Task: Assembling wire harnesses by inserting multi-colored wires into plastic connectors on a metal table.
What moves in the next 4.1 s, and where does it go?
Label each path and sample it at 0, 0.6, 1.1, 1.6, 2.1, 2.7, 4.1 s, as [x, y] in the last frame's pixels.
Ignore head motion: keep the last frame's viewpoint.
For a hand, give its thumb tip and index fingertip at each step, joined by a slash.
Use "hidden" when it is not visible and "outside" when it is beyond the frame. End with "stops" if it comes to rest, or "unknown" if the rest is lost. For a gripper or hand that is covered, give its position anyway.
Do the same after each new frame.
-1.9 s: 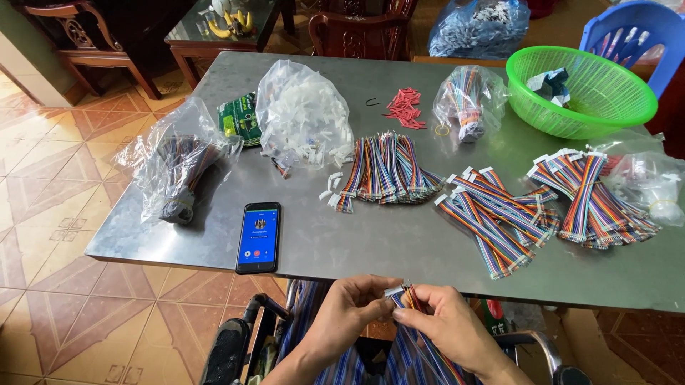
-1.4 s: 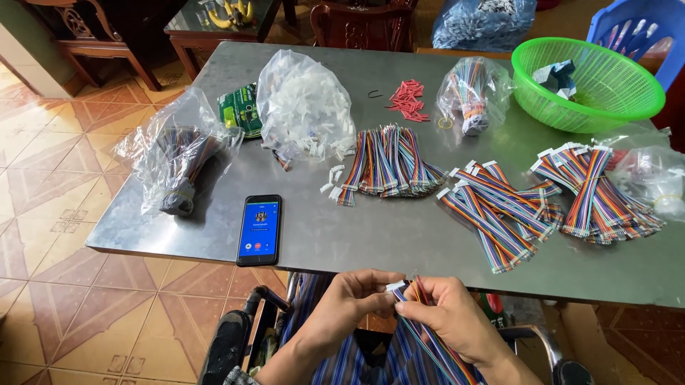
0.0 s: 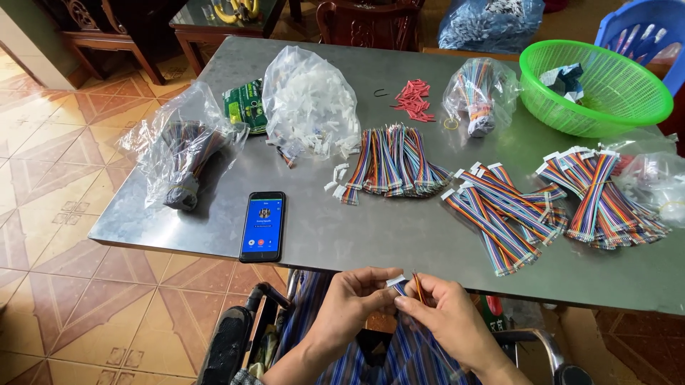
rainbow ribbon cable with white connector: [424, 326] [428, 311] [433, 313] [428, 311] [420, 305] [418, 312] [425, 312]
left hand: [398, 290]/[402, 273] [390, 279]/[392, 298] [395, 279]/[392, 298] [394, 278]/[395, 294] [394, 278]/[393, 294] [393, 274]/[387, 292] [436, 339]/[420, 332]
right hand: [398, 297]/[416, 309] [402, 296]/[411, 312] [402, 292]/[407, 307] [401, 291]/[402, 306] [399, 290]/[400, 305] [399, 282]/[398, 299] [420, 263]/[419, 275]

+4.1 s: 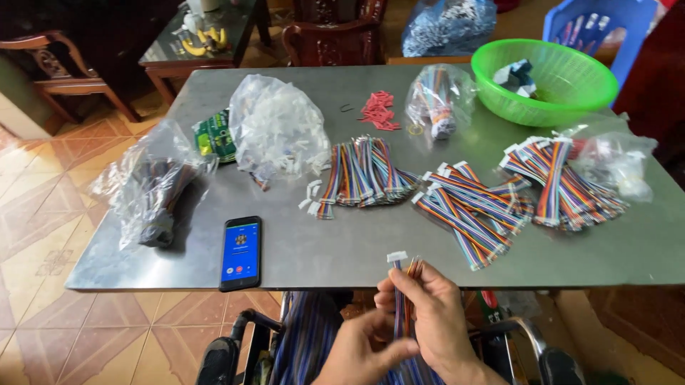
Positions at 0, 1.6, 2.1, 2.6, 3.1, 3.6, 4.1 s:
rainbow ribbon cable with white connector: [405, 319] [418, 321] [399, 341] [412, 335] [406, 340] [405, 341] [411, 341]
left hand: [418, 344]/[403, 339] [403, 333]/[371, 278] [397, 299]/[388, 306] [383, 298]/[385, 299] [369, 293]/[375, 288] [372, 294]/[379, 290] [383, 298]/[386, 288]
right hand: [394, 271]/[394, 283] [408, 282]/[407, 293] [388, 308]/[394, 323] [403, 294]/[402, 306] [397, 300]/[393, 307] [392, 302]/[392, 312] [398, 300]/[400, 315]

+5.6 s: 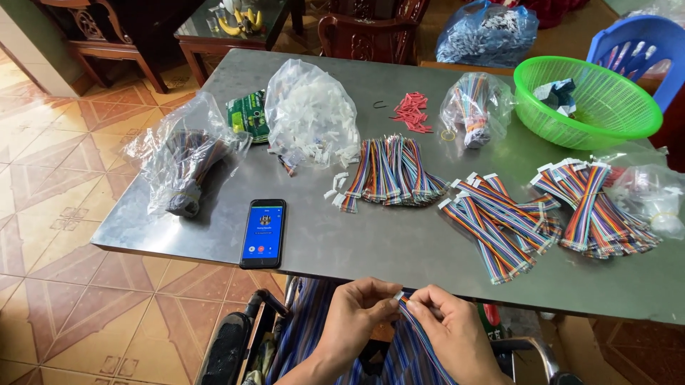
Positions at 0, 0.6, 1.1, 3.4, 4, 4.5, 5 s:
rainbow ribbon cable with white connector: [424, 342] [422, 334] [419, 340] hidden [454, 328] [423, 351] [429, 362]
rainbow ribbon cable: hidden hidden hidden [377, 164] [377, 193] stops
left hand: [400, 301]/[401, 292] [394, 290]/[397, 285] [392, 289]/[385, 310] [394, 203]/[374, 204] [391, 262]/[389, 258] [410, 322]/[409, 300] [410, 314]/[404, 332]
right hand: [409, 303]/[408, 316] [404, 313]/[399, 305] [397, 320]/[396, 324] unknown

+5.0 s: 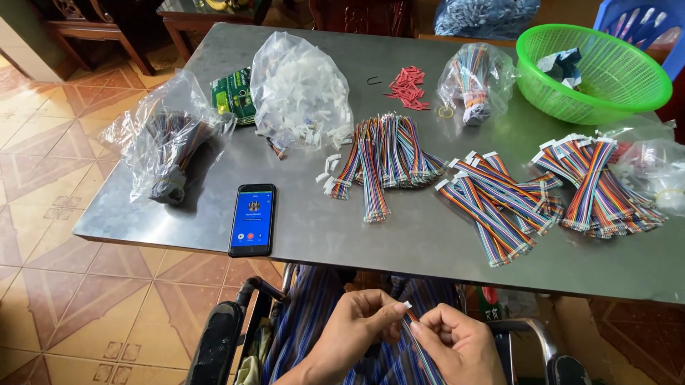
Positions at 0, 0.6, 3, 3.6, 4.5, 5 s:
rainbow ribbon cable with white connector: [426, 351] [426, 352] [508, 212] stops
rainbow ribbon cable with split wires: hidden hidden hidden [399, 261] [412, 276] [417, 291]
left hand: [406, 302]/[400, 321] [390, 290]/[402, 320] [378, 203]/[365, 188] [389, 295]/[375, 266] [397, 302]/[379, 261] [403, 319]/[386, 263]

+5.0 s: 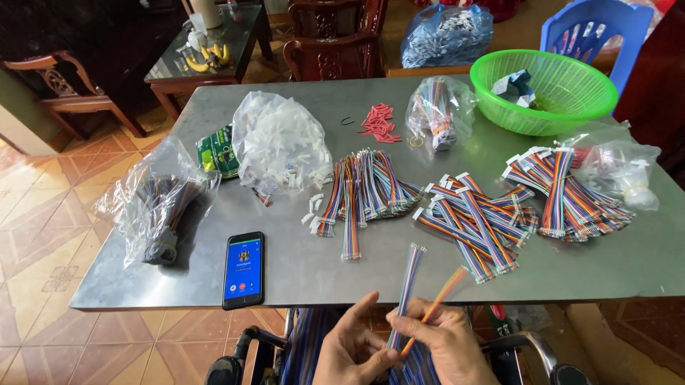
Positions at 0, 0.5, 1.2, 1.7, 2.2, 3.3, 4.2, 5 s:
rainbow ribbon cable with split wires: [409, 319] [413, 357] [410, 371] [411, 358] [437, 311] [431, 314] [417, 280] [411, 275]
small white plastic connector: hidden hidden hidden hidden [308, 229] hidden [351, 260] [351, 254]
right hand: [393, 319]/[395, 324] [400, 320]/[414, 334] [386, 350]/[393, 358] [388, 335]/[392, 343] [416, 284]/[415, 296] [411, 296]/[427, 309] [399, 255]/[393, 256] [396, 268]/[389, 265]

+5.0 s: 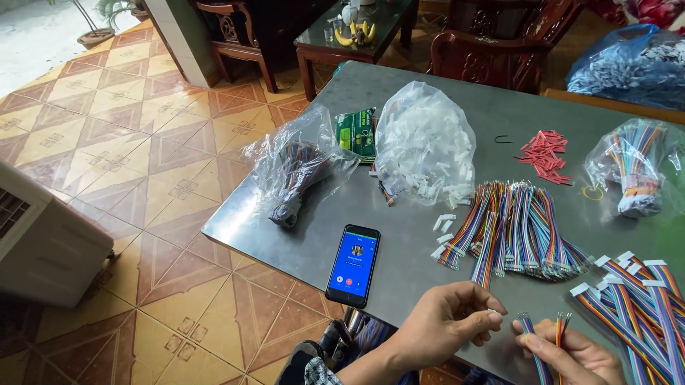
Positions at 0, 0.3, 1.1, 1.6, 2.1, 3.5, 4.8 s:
rainbow ribbon cable with split wires: [546, 361] [544, 363] [540, 359] [538, 358] [537, 358] outside outside
small white plastic connector: [493, 312] [496, 317] [496, 320] [498, 321] [499, 322] [501, 319] [506, 324]
right hand: [527, 342]/[518, 334] [522, 338]/[518, 339] [520, 339]/[517, 342] [519, 339]/[516, 343] [519, 338]/[515, 339] [525, 340]/[543, 366] [518, 349]/[520, 368]

